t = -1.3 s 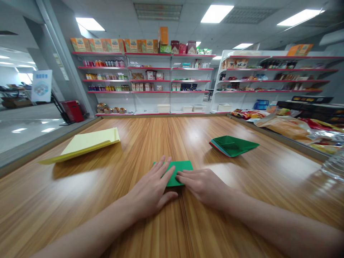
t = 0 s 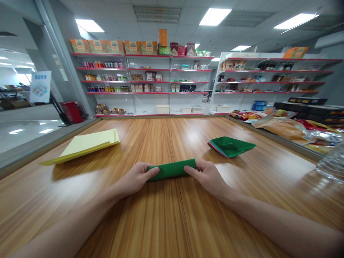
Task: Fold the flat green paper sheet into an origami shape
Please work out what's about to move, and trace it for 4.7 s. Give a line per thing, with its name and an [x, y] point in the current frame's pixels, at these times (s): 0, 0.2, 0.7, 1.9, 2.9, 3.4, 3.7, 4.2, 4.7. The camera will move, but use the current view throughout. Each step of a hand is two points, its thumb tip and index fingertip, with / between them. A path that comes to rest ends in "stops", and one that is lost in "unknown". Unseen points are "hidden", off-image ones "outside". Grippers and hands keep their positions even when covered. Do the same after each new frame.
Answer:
green folded paper sheet: [171, 170] [172, 166] [173, 160] [173, 165] [173, 167] [179, 158] [168, 170] [178, 189] [178, 202]
left hand: [160, 170]/[157, 182] [159, 161]/[159, 174] [157, 171]/[163, 168] [164, 167]/[168, 165] [163, 165]/[152, 148] [156, 157]/[162, 161] [159, 160]/[163, 161] [169, 174]/[171, 172] [172, 177]/[175, 181]
right hand: [186, 168]/[187, 174] [186, 164]/[182, 168] [190, 171]/[185, 169] [189, 167]/[184, 172] [191, 167]/[188, 154] [192, 162]/[186, 158] [184, 192]/[170, 177] [183, 175]/[177, 166] [183, 173]/[182, 185]

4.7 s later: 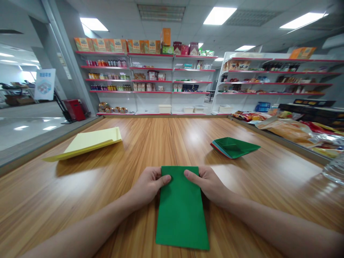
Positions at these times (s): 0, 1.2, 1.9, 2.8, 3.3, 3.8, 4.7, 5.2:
green folded paper sheet: [181, 202] [172, 194] [165, 182] [166, 186] [169, 191] [168, 191] [169, 191] [168, 186]
left hand: [175, 176]/[178, 180] [189, 211]/[184, 177] [178, 192]/[175, 171] [183, 204]/[179, 177] unknown
right hand: [186, 173]/[185, 185] [188, 183]/[190, 183] [185, 207]/[190, 204] [186, 201]/[189, 198] [185, 196]/[189, 192] [180, 177]/[183, 176] [182, 179]/[184, 177] [187, 199]/[185, 202]

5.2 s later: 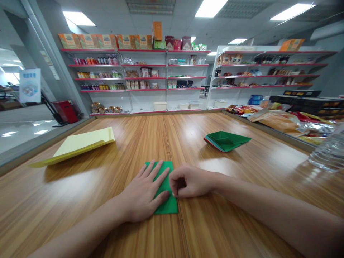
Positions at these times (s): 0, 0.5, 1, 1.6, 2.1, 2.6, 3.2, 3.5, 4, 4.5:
green folded paper sheet: [161, 183] [161, 183] [161, 184] [160, 184] [160, 184] [152, 177] [153, 177] [157, 184] [162, 194] [162, 193]
right hand: [179, 194]/[178, 197] [182, 207]/[178, 210] [181, 211]/[176, 208] [181, 212]/[176, 207] [180, 211]/[175, 205] [170, 201]/[173, 194] [169, 196]/[172, 188] [171, 193]/[173, 186] [172, 183]/[176, 176] [169, 171]/[173, 167]

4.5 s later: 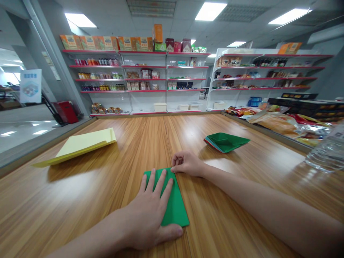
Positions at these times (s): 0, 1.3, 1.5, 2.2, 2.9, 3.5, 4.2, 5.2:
green folded paper sheet: [163, 193] [153, 172] [152, 172] [155, 175] [157, 181] [162, 196] [164, 212] [146, 172]
left hand: [186, 233]/[175, 180] [167, 184]/[160, 162] [167, 183]/[160, 162] [170, 188]/[162, 164] [174, 197]/[167, 169] [186, 224]/[172, 180] [194, 248]/[174, 190] unknown
right hand: [170, 171]/[174, 167] [172, 187]/[173, 181] [171, 187]/[173, 181] [171, 187]/[175, 180] [171, 183]/[174, 177] [171, 180]/[175, 175] [172, 180]/[176, 177] [171, 186]/[175, 181]

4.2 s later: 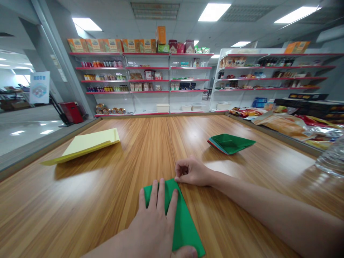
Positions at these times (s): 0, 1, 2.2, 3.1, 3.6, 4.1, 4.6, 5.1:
green folded paper sheet: [168, 214] [149, 172] [160, 184] [169, 202] [152, 174] [152, 173] [153, 173] [155, 176]

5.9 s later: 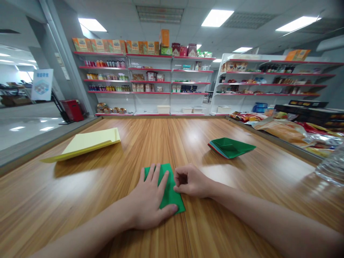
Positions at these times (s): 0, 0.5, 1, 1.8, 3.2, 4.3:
green folded paper sheet: [162, 185] [168, 201] [165, 195] [156, 181] [169, 213] [153, 179]
left hand: [179, 206]/[170, 172] [191, 233]/[177, 184] [185, 205]/[171, 176] [174, 190]/[163, 168] [197, 240]/[177, 187] [172, 195]/[160, 166]
right hand: [176, 188]/[178, 186] [175, 178]/[178, 177] [177, 181]/[179, 181] [180, 194]/[183, 192] [179, 183]/[181, 183] [178, 197]/[181, 193]

